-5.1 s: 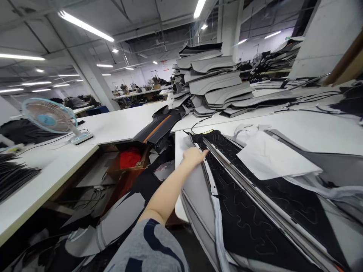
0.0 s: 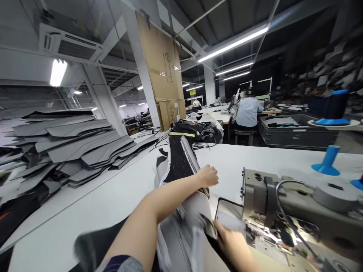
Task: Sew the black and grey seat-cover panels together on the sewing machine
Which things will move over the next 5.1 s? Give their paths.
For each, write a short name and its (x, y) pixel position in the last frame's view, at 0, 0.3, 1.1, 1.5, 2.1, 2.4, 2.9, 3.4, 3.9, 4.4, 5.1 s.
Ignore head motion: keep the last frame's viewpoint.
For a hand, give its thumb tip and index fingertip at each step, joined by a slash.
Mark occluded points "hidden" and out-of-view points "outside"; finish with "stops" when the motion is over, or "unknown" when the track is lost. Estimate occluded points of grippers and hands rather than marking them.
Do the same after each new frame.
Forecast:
black and grey seat cover: (181, 185) (187, 183) (198, 180) (194, 191) (194, 189) (197, 188) (207, 181) (214, 181) (212, 174) (212, 177) (211, 179)
black U-shaped fabric panel: (108, 246) outside (187, 268) (126, 259) (172, 268) outside outside outside outside outside outside
left hand: (220, 185)/(214, 182) (199, 233)/(211, 206) (194, 202)/(195, 204) (185, 226)/(182, 227) (192, 253)/(198, 214) (190, 226)/(198, 202) (202, 219)/(209, 223) (240, 253)/(250, 259) (235, 225)/(242, 230) (249, 241)/(253, 248) (252, 241)/(253, 241)
right hand: (220, 237)/(212, 226) (223, 226)/(212, 215) (208, 231)/(222, 211) (218, 229)/(214, 218) (222, 217)/(218, 220) (224, 258)/(205, 246) (225, 257)/(220, 230) outside/(229, 268) (240, 269)/(224, 250) outside/(237, 263) outside/(245, 268)

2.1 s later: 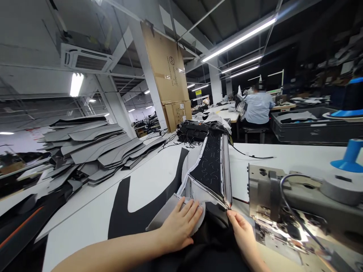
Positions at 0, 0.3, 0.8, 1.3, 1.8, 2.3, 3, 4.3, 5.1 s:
black and grey seat cover: (201, 185) (204, 184) (213, 176) (220, 177) (219, 170) (219, 174) (218, 176) (216, 180) (223, 184)
black U-shaped fabric panel: (181, 253) (176, 258) outside outside outside outside outside outside outside
left hand: (200, 243)/(205, 207) (198, 218)/(204, 196) (208, 212)/(216, 216) (248, 246)/(258, 252) (244, 220)/(251, 225) (258, 237)/(262, 243) (261, 237)/(263, 237) (266, 241)/(263, 240) (252, 257)/(260, 236)
right hand: (229, 212)/(226, 215) (231, 249)/(212, 237) (232, 250)/(227, 224) outside/(237, 260) (248, 262)/(232, 244) outside/(245, 256) outside/(253, 261) outside/(260, 259) outside

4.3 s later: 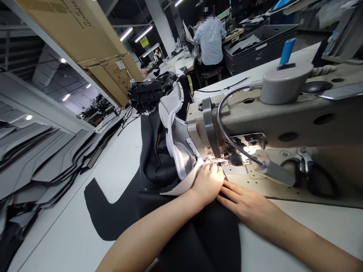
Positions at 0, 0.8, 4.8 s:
black and grey seat cover: (169, 144) (175, 145) (157, 157)
black U-shaped fabric panel: (196, 234) (166, 240) (160, 268)
left hand: (220, 176)/(218, 175) (209, 198)/(215, 174) (166, 258)/(175, 267)
right hand: (231, 202)/(214, 195) (204, 258)/(196, 238) (204, 238)/(204, 235)

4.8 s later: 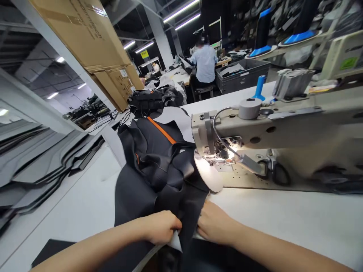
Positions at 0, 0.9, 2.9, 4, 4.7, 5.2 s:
black and grey seat cover: (162, 155) (161, 156) (160, 150) (156, 150) (160, 150) (161, 146)
black U-shaped fabric panel: (164, 246) (166, 232) (176, 211) (167, 217) (166, 220) (165, 215)
left hand: (169, 237)/(177, 245) (204, 183)/(206, 181) (209, 168)/(210, 168) (201, 181)/(202, 181) (201, 183)/(205, 183) (206, 176)/(205, 175)
right hand: (201, 220)/(200, 220) (204, 216)/(196, 202) (212, 192)/(199, 180) (218, 169)/(211, 168) (217, 167)/(212, 167) (214, 167)/(213, 166)

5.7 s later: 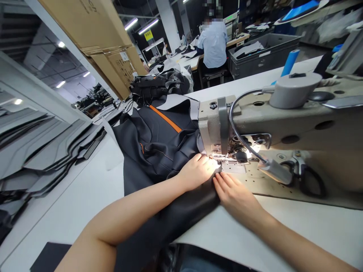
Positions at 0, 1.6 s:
black U-shaped fabric panel: (173, 219) (166, 221)

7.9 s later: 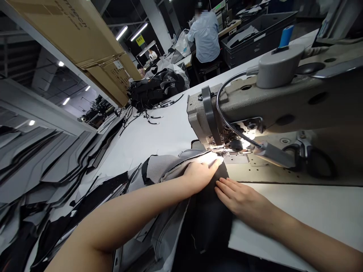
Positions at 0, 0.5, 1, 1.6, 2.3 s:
black and grey seat cover: (147, 208) (160, 206) (168, 207) (161, 194) (147, 205)
black U-shaped fabric panel: (207, 227) (222, 225) (235, 247) (218, 258) (207, 266)
left hand: (207, 172)/(218, 160) (217, 174)/(221, 158) (220, 176)/(224, 159) (227, 187)/(223, 167) (207, 209)/(207, 184)
right hand: (228, 196)/(215, 189) (225, 193)/(214, 181) (214, 212)/(209, 206) (220, 247)/(211, 227) (217, 250)/(207, 226)

